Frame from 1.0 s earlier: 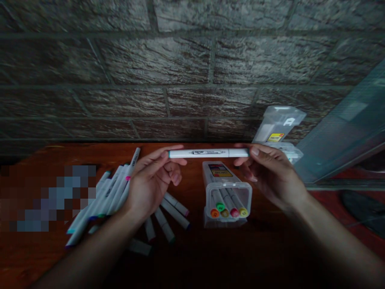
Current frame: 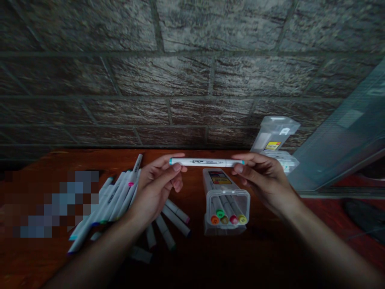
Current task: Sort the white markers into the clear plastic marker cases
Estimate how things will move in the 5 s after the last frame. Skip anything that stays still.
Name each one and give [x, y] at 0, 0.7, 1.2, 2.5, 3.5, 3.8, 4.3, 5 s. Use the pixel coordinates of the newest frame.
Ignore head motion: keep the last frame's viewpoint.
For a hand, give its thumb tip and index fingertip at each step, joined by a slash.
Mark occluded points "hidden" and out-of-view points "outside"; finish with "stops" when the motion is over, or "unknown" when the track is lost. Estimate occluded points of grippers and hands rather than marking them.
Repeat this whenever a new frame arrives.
white marker with turquoise ends: [207, 162] [207, 161] [207, 162] [208, 166] [209, 168] [210, 163] [209, 164] [227, 123]
left hand: [183, 165]/[185, 154] [188, 166]/[186, 153] [188, 168]/[187, 156] [190, 173]/[187, 161] [189, 168]/[191, 165] [181, 161]/[188, 157] [189, 169]/[190, 157] [236, 127]/[238, 109]
right hand: [234, 167]/[233, 158] [230, 168]/[231, 157] [230, 168]/[230, 157] [231, 167]/[228, 165] [232, 166]/[230, 163] [241, 157]/[233, 157] [233, 166]/[229, 157] [232, 128]/[223, 120]

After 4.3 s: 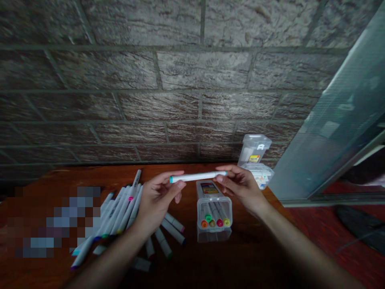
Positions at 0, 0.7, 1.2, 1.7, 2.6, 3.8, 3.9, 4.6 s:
white marker with turquoise ends: [199, 177] [208, 147] [204, 152] [206, 156] [204, 147] [200, 129] [198, 130] [204, 151]
left hand: [183, 181]/[183, 172] [210, 152]/[210, 142] [204, 155]/[204, 146] [203, 157]/[209, 149] [196, 155]/[203, 149] [173, 126]/[180, 125] [174, 127]/[180, 124] [203, 157]/[210, 141]
right hand: [217, 177]/[215, 170] [213, 149]/[207, 143] [205, 148]/[200, 142] [203, 152]/[198, 148] [218, 141]/[217, 133] [225, 130]/[218, 126] [221, 136]/[217, 129] [208, 149]/[203, 143]

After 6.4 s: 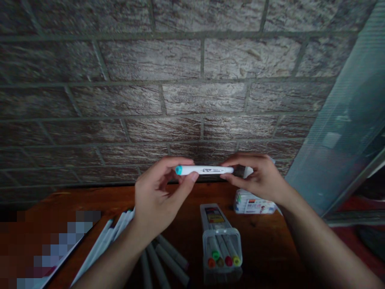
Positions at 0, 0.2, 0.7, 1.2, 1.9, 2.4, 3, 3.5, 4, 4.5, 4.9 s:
white marker with turquoise ends: [206, 170] [217, 168] [218, 195] [213, 207] [214, 207] [213, 201] [223, 165] [211, 171] [211, 170] [216, 167] [217, 160]
left hand: [194, 174]/[193, 163] [195, 174]/[195, 162] [210, 189]/[213, 189] [210, 191]/[207, 198] [209, 188]/[207, 198] [209, 189]/[206, 199] [206, 182]/[209, 174] [206, 182]/[207, 173] [204, 183]/[206, 174] [195, 174]/[198, 170] [195, 172]/[197, 164]
right hand: [224, 176]/[220, 170] [234, 172]/[234, 163] [218, 203]/[216, 195] [215, 209]/[206, 204] [216, 207]/[208, 206] [215, 204]/[205, 202] [235, 154]/[235, 161] [226, 160]/[221, 156] [227, 159]/[223, 155] [225, 172]/[229, 163] [237, 152]/[237, 151]

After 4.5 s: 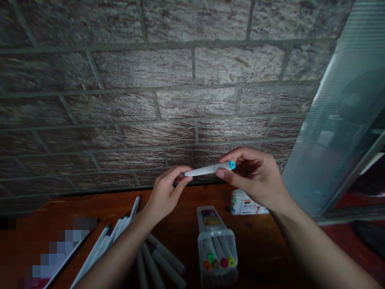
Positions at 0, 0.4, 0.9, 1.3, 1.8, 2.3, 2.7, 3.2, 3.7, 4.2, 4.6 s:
white marker with turquoise ends: [208, 169] [210, 163] [217, 174] [229, 195] [209, 209] [215, 220] [222, 227] [228, 231] [226, 226] stops
left hand: [189, 177]/[192, 173] [188, 176]/[191, 167] [188, 174]/[192, 174] [204, 201]/[206, 195] [186, 220]/[189, 211] [188, 232]/[193, 222] [192, 238]/[195, 230] [199, 246]/[201, 236] [195, 238]/[200, 234] [194, 238]/[199, 229] [195, 242]/[198, 231]
right hand: [215, 174]/[219, 165] [227, 154]/[228, 153] [246, 172]/[243, 174] [269, 199]/[263, 204] [235, 208]/[233, 208] [243, 219]/[241, 216] [245, 228]/[243, 223] [248, 229]/[244, 223] [245, 227]/[241, 220] [246, 229]/[243, 219] [245, 232]/[244, 221]

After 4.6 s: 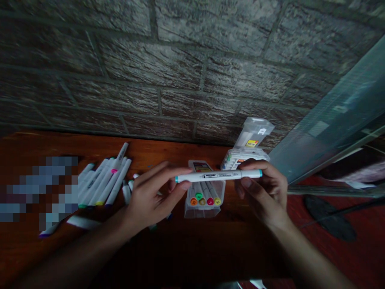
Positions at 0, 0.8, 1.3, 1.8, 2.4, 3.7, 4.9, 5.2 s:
white marker with turquoise ends: [219, 176] [227, 183] [260, 203] [242, 215] [206, 198] [206, 190] stops
white marker with pale pink ends: [153, 197] [153, 197] [153, 197] [153, 197] [153, 197] [153, 197] [197, 162] [206, 174]
left hand: [186, 182]/[191, 172] [192, 186]/[191, 177] [180, 182]/[188, 176] [181, 182]/[189, 178] [182, 181]/[191, 178] [158, 175]/[167, 175] [182, 170]/[194, 158] [189, 180]/[199, 168]
right hand: [241, 179]/[243, 169] [257, 187]/[254, 178] [297, 209]/[288, 200] [271, 248]/[266, 235] [208, 210]/[205, 198] [233, 153]/[226, 159] [246, 169]/[238, 149] [233, 177]/[230, 171]

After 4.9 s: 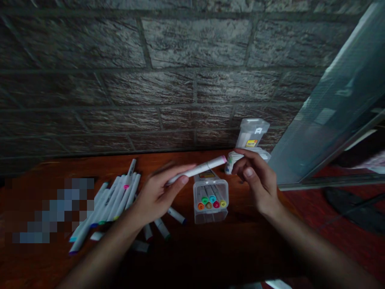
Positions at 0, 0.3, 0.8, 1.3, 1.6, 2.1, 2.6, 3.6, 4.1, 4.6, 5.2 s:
white marker with pale pink ends: [197, 169] [206, 179] [206, 173] [204, 172] [205, 172] [203, 174] [206, 156] [212, 162] [210, 161] [210, 161] [211, 158]
left hand: [187, 178]/[196, 166] [194, 186]/[200, 174] [186, 176]/[190, 170] [184, 174]/[187, 169] [188, 178]/[188, 169] [185, 175]/[186, 170] [190, 157]/[189, 155] [195, 163]/[195, 160] [192, 161]/[193, 158] [191, 162]/[192, 158] [188, 157]/[188, 154]
right hand: [243, 169]/[234, 151] [232, 178]/[229, 173] [229, 173]/[228, 165] [228, 174]/[228, 166] [227, 174]/[227, 164] [227, 178]/[227, 167] [220, 156]/[225, 154] [227, 160]/[226, 157] [229, 158]/[226, 157] [230, 158]/[227, 157] [234, 155]/[231, 153]

